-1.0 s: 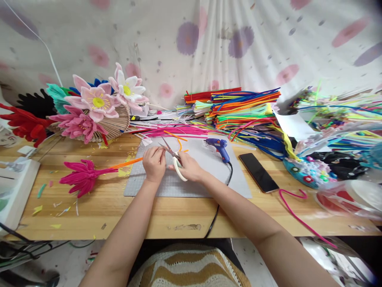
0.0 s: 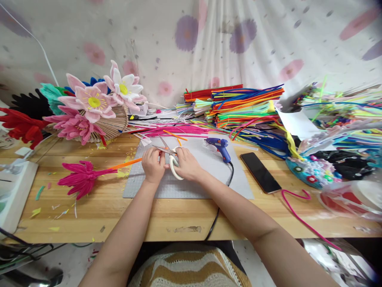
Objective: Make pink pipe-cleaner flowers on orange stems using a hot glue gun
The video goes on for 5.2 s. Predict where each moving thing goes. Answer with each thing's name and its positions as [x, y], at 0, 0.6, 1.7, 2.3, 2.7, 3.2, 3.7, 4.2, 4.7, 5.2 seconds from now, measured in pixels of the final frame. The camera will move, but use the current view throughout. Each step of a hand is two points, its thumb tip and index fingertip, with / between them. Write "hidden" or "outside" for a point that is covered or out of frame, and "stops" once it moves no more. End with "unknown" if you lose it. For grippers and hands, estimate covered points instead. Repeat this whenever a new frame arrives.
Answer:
pink pipe-cleaner flower with orange stem: [94, 174] [94, 173] [102, 168] [103, 165] [103, 164] [100, 165] [103, 165] [128, 153] [161, 123] [156, 134]
white-handled scissors: [171, 155] [171, 154] [173, 153] [173, 153] [180, 153] [181, 156] [181, 157] [187, 159] [196, 163] [196, 163]
left hand: [163, 152]/[164, 153] [162, 152]/[164, 154] [164, 154]/[167, 152] [167, 152]/[167, 153] [171, 154]/[169, 154] [170, 156]/[168, 158] [172, 162]/[171, 164] [186, 170]/[185, 169] [168, 153]/[171, 152] [153, 132]/[158, 127]
right hand: [167, 164]/[173, 154] [167, 162]/[174, 157] [178, 159]/[179, 153] [178, 158]/[178, 154] [182, 159]/[185, 155] [188, 157]/[186, 154] [183, 156]/[180, 154] [160, 165]/[162, 166] [172, 150]/[170, 150] [167, 160]/[166, 162]

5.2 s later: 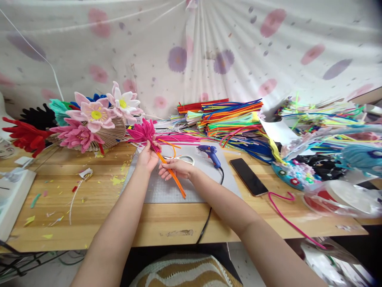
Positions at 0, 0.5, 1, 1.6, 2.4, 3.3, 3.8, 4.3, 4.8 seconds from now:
pink pipe-cleaner flower with orange stem: [151, 142] [141, 145] [134, 155] [140, 155] [138, 150] [139, 156] [139, 157] [133, 156] [136, 156]
white-handled scissors: [179, 159] [172, 158] [173, 159] [168, 163] [195, 137] [222, 152] stops
pink pipe cleaner: hidden hidden hidden hidden hidden hidden hidden [165, 137] [160, 112]
left hand: [149, 141]/[154, 136] [143, 145]/[145, 145] [136, 157]/[139, 154] [162, 162]/[158, 158] [144, 151]/[145, 157] [131, 157]/[125, 155] [142, 159]/[139, 161] [134, 157]/[138, 155] [137, 157]/[138, 156]
right hand: [161, 166]/[160, 168] [174, 159]/[173, 160] [182, 163]/[182, 158] [176, 170]/[174, 159] [197, 143]/[198, 134] [216, 141]/[216, 140] [165, 145]/[162, 142] [166, 138]/[166, 136] [164, 107]/[165, 109]

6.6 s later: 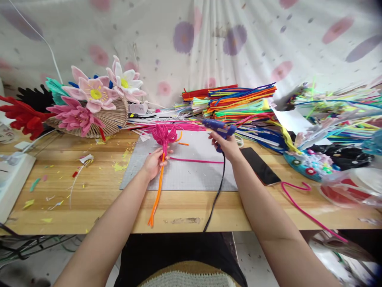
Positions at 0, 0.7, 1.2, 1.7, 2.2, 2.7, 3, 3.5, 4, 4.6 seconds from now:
blue hot glue gun: [222, 130] [192, 147] [191, 148] [193, 145] [189, 149] [189, 149] [191, 146] [191, 145] [190, 147] [189, 148]
left hand: [165, 151]/[169, 148] [170, 156]/[173, 151] stops
right hand: [211, 132]/[210, 138] [187, 152]/[191, 156] [186, 153]/[189, 156] [187, 151]/[189, 153] [185, 155]/[185, 154] [185, 155]/[184, 152] [185, 152]/[185, 151] [185, 152]/[185, 149] [185, 154]/[184, 150] [184, 155]/[182, 151]

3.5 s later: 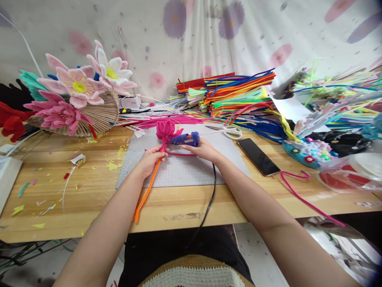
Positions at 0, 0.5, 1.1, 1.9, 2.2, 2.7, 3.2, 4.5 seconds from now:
pink pipe-cleaner flower with orange stem: [164, 142] [164, 142] [165, 142] [164, 141] [164, 141] [164, 142] [157, 139] [152, 141]
blue hot glue gun: [187, 140] [187, 141] [186, 143] [190, 138] [186, 141] [193, 140] [214, 132] [210, 131]
pink pipe cleaner: [189, 155] [189, 155] [189, 155] [189, 155] [189, 155] [189, 155] [189, 155] [169, 137]
left hand: [168, 154]/[170, 148] [168, 154]/[170, 147] [168, 154]/[170, 148] [168, 154]/[169, 148] [168, 154]/[169, 148] [166, 154]/[168, 147] [160, 150]/[161, 142] [149, 140]/[157, 143]
right hand: [182, 146]/[182, 144] [182, 149]/[180, 145] [181, 150]/[179, 146] [184, 145]/[185, 148] [182, 148]/[182, 145] [187, 146]/[189, 144] [207, 135]/[212, 136] [177, 135]/[179, 137]

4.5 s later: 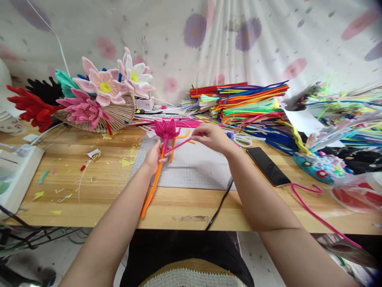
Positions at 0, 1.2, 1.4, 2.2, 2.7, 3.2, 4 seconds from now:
pink pipe cleaner: [190, 139] [186, 128] [185, 127] [188, 134] [195, 140] [206, 142] [204, 140]
left hand: [162, 140]/[170, 143] [171, 144]/[174, 151] [171, 144]/[173, 150] [168, 144]/[173, 147] [167, 144]/[171, 146] [167, 144]/[172, 145] [174, 147]/[175, 146]
right hand: [191, 137]/[192, 139] [185, 127]/[187, 128] [185, 127]/[186, 128] [184, 133]/[183, 135] [178, 139]/[176, 136] [177, 142]/[175, 143] [177, 139]/[176, 141]

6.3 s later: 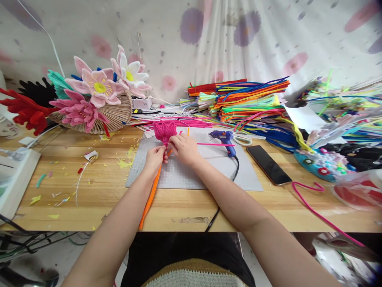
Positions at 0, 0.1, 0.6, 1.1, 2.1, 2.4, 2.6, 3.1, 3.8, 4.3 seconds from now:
pink pipe-cleaner flower with orange stem: [165, 142] [163, 143] [157, 141] [156, 139] [149, 133] [135, 130] [150, 131] [158, 135] [159, 138] [160, 138]
pink pipe cleaner: [200, 143] [199, 143] [196, 144] [194, 145] [180, 148] [174, 143] [179, 140] [153, 136] [140, 97] [195, 116]
left hand: [166, 146]/[168, 149] [164, 145]/[167, 147] [158, 143]/[160, 143] [158, 141]/[157, 143] [151, 139]/[147, 137] [137, 138]/[133, 133] [150, 141]/[144, 134] [161, 137]/[162, 141] [163, 145]/[164, 147] [161, 143]/[162, 142]
right hand: [170, 143]/[170, 144] [170, 142]/[170, 143] [170, 144]/[172, 147] [172, 144]/[173, 146] [166, 146]/[166, 148] [170, 143]/[167, 140] [172, 143]/[168, 138] [164, 137]/[160, 133] [156, 136]/[156, 142] [176, 133]/[172, 133]

